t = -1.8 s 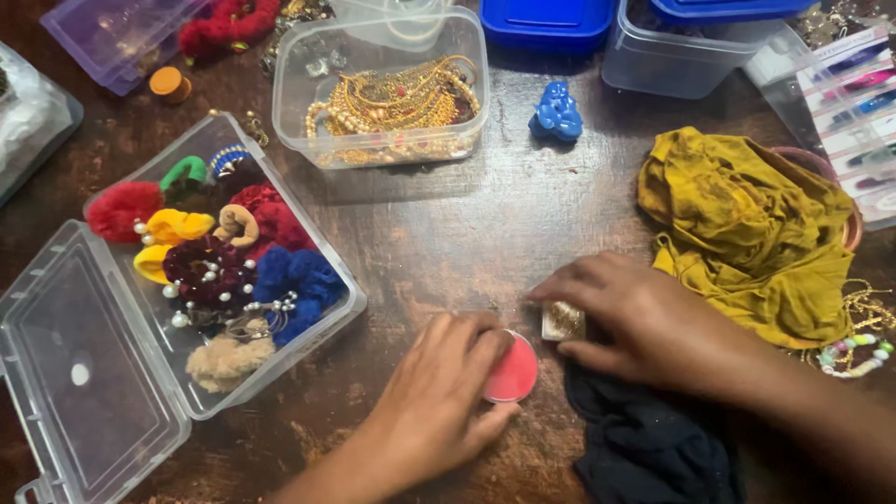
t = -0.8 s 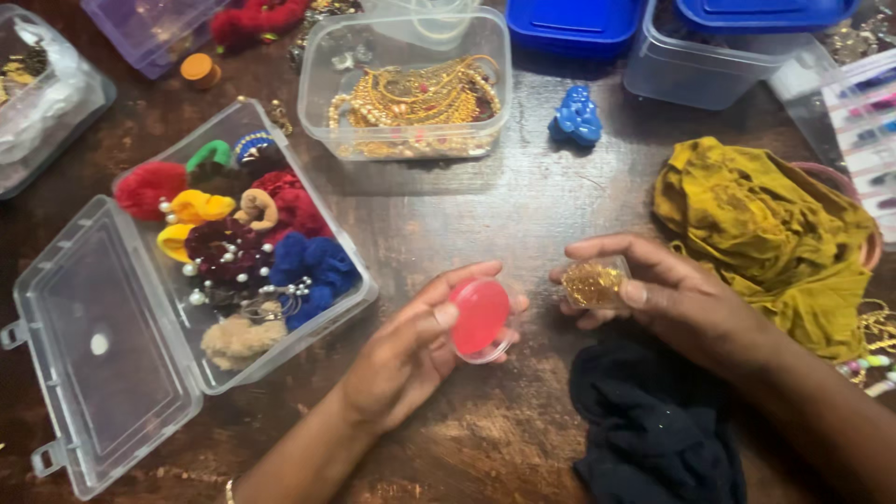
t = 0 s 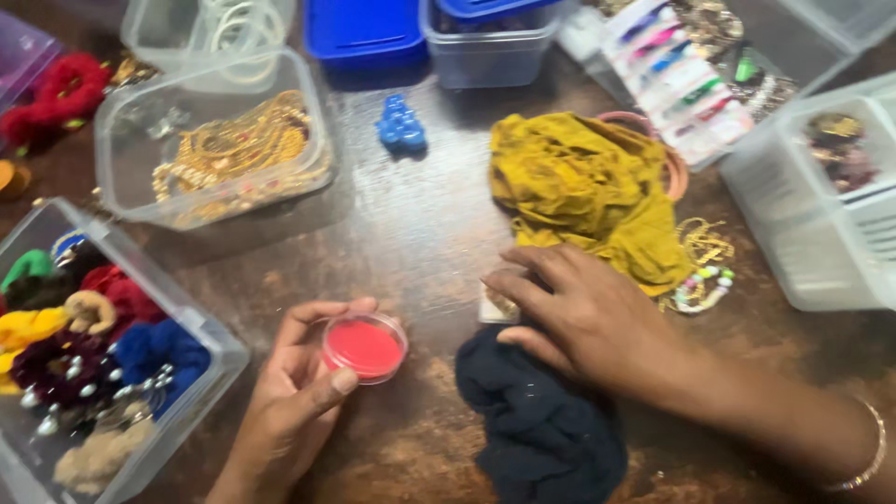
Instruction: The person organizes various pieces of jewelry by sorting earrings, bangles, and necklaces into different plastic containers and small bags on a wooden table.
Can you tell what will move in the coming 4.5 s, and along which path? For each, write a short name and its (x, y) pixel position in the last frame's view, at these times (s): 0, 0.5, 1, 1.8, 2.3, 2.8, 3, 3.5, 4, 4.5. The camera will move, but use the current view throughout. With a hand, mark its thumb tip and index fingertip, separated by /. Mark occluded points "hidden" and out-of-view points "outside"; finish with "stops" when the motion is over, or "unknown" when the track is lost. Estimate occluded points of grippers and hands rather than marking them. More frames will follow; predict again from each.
round red-lined container: (364, 349) (585, 299) (609, 316) (443, 330) (468, 328) (569, 293) (577, 294) (564, 283) (551, 280) (546, 285)
clear round lid: (364, 346) (599, 297) (642, 318) hidden hidden (682, 413) (686, 399) stops
small clear square box of gold jewelry: (498, 302) (478, 303) (458, 303) stops
mustard yellow cloth: (588, 196) (588, 196) (588, 196) (531, 181) (457, 216) (455, 209) stops
thin gold chain: (704, 242) (704, 242) (704, 242) (704, 242) (704, 242) (704, 242) (687, 231) (720, 244) (621, 224) (540, 285)
left hand: (347, 376)/(342, 307) (573, 329)/(554, 251) (601, 338)/(594, 267) (390, 347)/(440, 265) (422, 345)/(464, 270) (535, 314)/(545, 231) (556, 321)/(558, 243) (568, 329)/(534, 257) (565, 321)/(547, 222) (547, 316)/(554, 252)
right hand: (504, 335)/(496, 279) (650, 359)/(638, 251) (622, 376)/(597, 290) (530, 102)/(561, 58) (615, 266)/(622, 239) (642, 391)/(644, 360) (656, 297)/(652, 274) (686, 255)/(686, 232) (770, 192)/(771, 143) (569, 246)/(541, 233)

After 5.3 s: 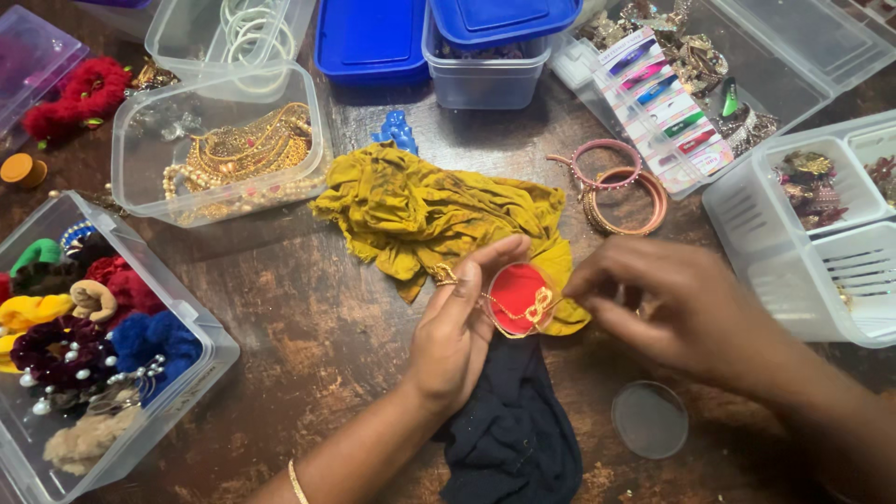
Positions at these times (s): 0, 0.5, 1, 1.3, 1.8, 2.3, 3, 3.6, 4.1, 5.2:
round red-lined container: (519, 298) (522, 298) (535, 329) (542, 355) (541, 332) (546, 316) (526, 285) (554, 311) (538, 302) (546, 310)
thin gold chain: (518, 307) (515, 305) (503, 302) (540, 335) (545, 327) (544, 317) (533, 280) (558, 306) (543, 298) (547, 306)
thin gold chain: (607, 324) (607, 324) hidden hidden hidden hidden (606, 268) (598, 300) (599, 286) (582, 309)
left hand: (463, 263)/(511, 243) (463, 264)/(516, 246) (521, 331)/(556, 298) (515, 348)/(526, 346) (534, 375)/(546, 285) (550, 362)/(544, 275) (533, 334)/(517, 260) (561, 358)/(542, 275) (547, 344)/(525, 271) (555, 352)/(537, 261)
right hand: (598, 308)/(587, 295) (629, 244)/(618, 232) (567, 274)/(537, 239) (539, 314)/(509, 290) (568, 306)/(558, 289) (587, 327)/(553, 301) (650, 309)/(606, 289) (604, 309)/(601, 284) (637, 305)/(629, 272) (606, 318)/(609, 300)

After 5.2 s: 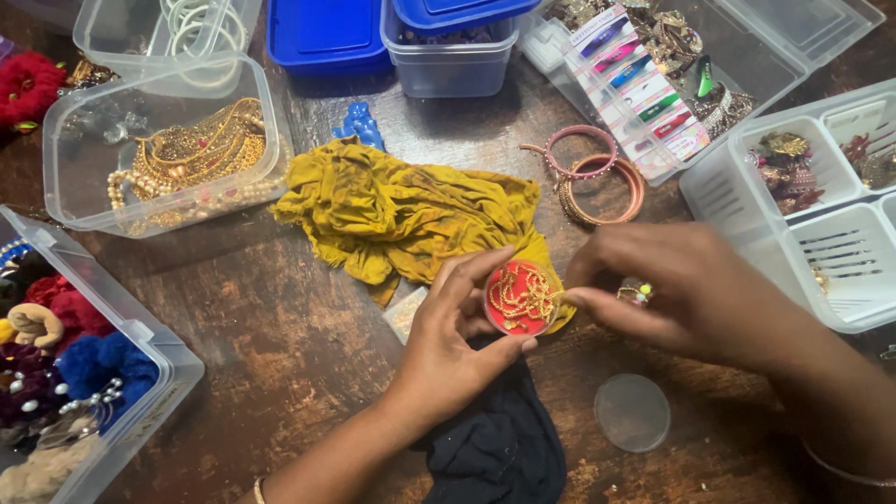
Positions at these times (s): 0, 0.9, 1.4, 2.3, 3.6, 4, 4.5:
thin gold chain: (521, 297) (522, 293) (521, 294) (515, 303) (512, 309) stops
thin gold chain: (556, 298) (616, 290) (575, 275) (549, 215) (532, 300) (522, 303) (516, 308)
left hand: (531, 342)/(509, 249) (530, 339)/(514, 259) (529, 338)/(511, 259) (526, 346)/(511, 262) (521, 348)/(495, 299) (525, 348)/(500, 260) (520, 350)/(508, 286)
right hand: (581, 306)/(583, 287) (667, 263)/(652, 251) (605, 281)/(614, 262) (556, 168)/(560, 162) (536, 295)/(538, 276) (574, 314)/(563, 274) (560, 342)/(550, 305)

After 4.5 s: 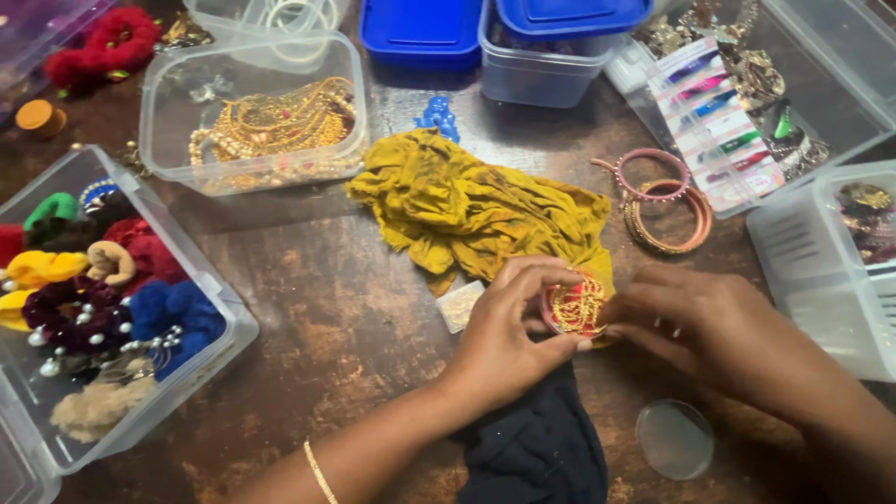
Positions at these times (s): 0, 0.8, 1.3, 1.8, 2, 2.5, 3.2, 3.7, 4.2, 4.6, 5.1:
round red-lined container: (573, 305) (365, 330) (343, 328) (323, 326) stops
thin gold chain: (574, 307) (366, 333) (342, 330) (321, 325) stops
thin gold chain: (580, 304) (372, 332) (346, 328) (325, 321) stops
dark gold beaded chain: (130, 157) (130, 157) (180, 189) (245, 230) (276, 250) (412, 267) (401, 282) (405, 258) (436, 244) (459, 265) (453, 250)
left hand: (582, 344)/(576, 281) (385, 374)/(347, 319) (354, 376)/(320, 321) (314, 372)/(273, 321) (264, 326)/(213, 276) (368, 297)/(386, 273) (366, 279)/(395, 272) (339, 289)/(400, 269) (379, 307)/(409, 296) (428, 343)/(457, 325) (404, 325)/(430, 297)
right hand: (620, 340)/(613, 305) (442, 311)/(416, 282) (81, 177)/(92, 161) (129, 69)/(140, 96) (294, 172)/(286, 195) (466, 231)/(438, 231) (476, 219)/(451, 217) (497, 166)/(476, 154) (507, 162)/(495, 149) (509, 203)/(499, 189) (512, 200)/(502, 190)

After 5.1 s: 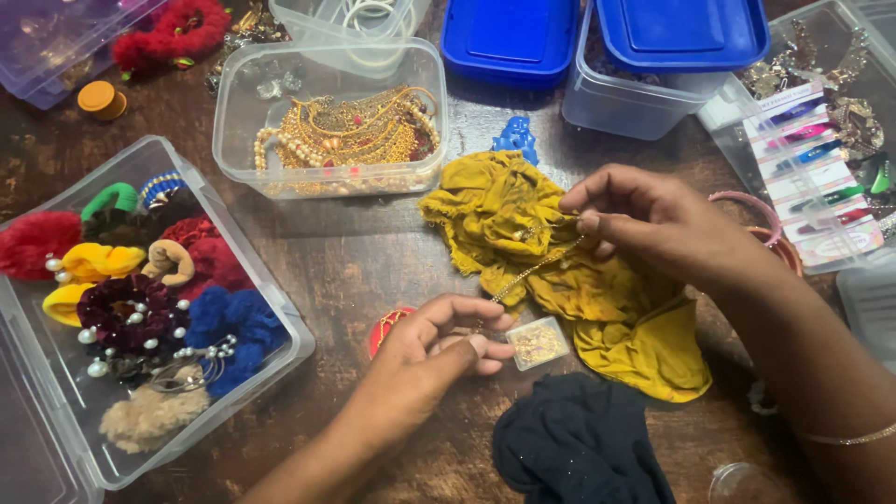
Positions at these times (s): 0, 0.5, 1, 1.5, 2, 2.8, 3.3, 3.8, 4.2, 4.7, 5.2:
dark gold beaded chain: (535, 269) (532, 282) (515, 294) (405, 307) hidden hidden (138, 112) stops
gold earring with bead drops: hidden hidden hidden hidden hidden hidden (356, 205) (394, 225) (392, 241) (391, 242) (387, 259)
left hand: (474, 339)/(497, 313) (491, 356)/(510, 321) (491, 352)/(510, 319) (465, 321)/(457, 261) (164, 94)/(162, 90) (236, 70)/(228, 71) (311, 191)/(314, 186) (362, 241)/(362, 235) (382, 247)/(362, 243) (393, 246)/(379, 243) (393, 243)/(380, 246)
right hand: (585, 222)/(571, 211) (595, 231)/(579, 218) (561, 245)/(548, 226) (445, 291)/(448, 271) (403, 188)/(404, 180) (409, 192)/(419, 182) (399, 233)/(376, 185) (454, 224)/(444, 220) (453, 260)/(440, 255) (423, 256)/(413, 240) (426, 263)/(399, 243)

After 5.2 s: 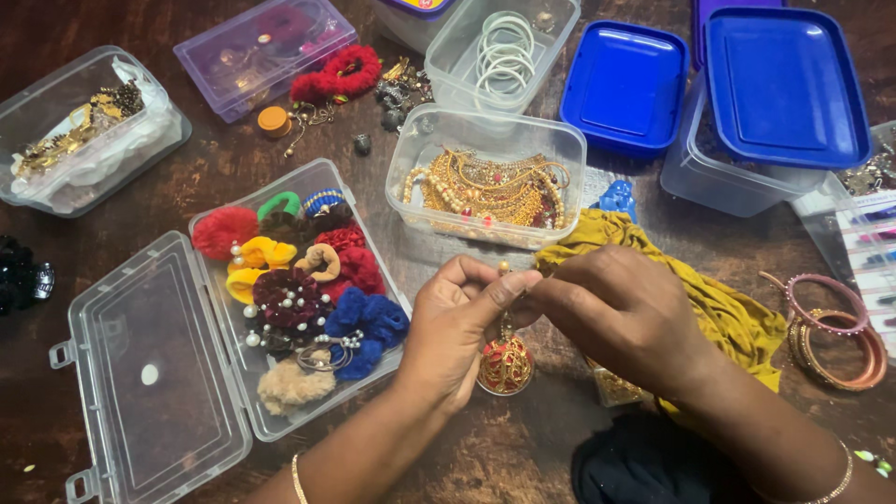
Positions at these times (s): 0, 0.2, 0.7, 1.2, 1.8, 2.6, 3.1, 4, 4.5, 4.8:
gold earring with bead drops: (510, 291) (514, 292) (537, 298) (531, 311) (536, 306) (541, 293) (534, 302) (505, 299) (530, 303) (529, 303)
left hand: (515, 276)/(498, 275) (511, 271)/(499, 269) (526, 301)/(522, 299) (521, 314)/(514, 315) (527, 306)/(520, 310) (528, 306)/(530, 291) (522, 310)/(517, 309) (514, 302)/(507, 297) (523, 310)/(523, 302) (525, 309)/(523, 303)
right hand: (549, 302)/(534, 282) (541, 301)/(551, 275) (553, 296)/(545, 290) (537, 326)/(547, 308) (547, 309)/(551, 289) (560, 294)/(557, 285) (557, 314)/(559, 289) (545, 294)/(552, 271) (547, 306)/(544, 289) (541, 309)/(548, 296)

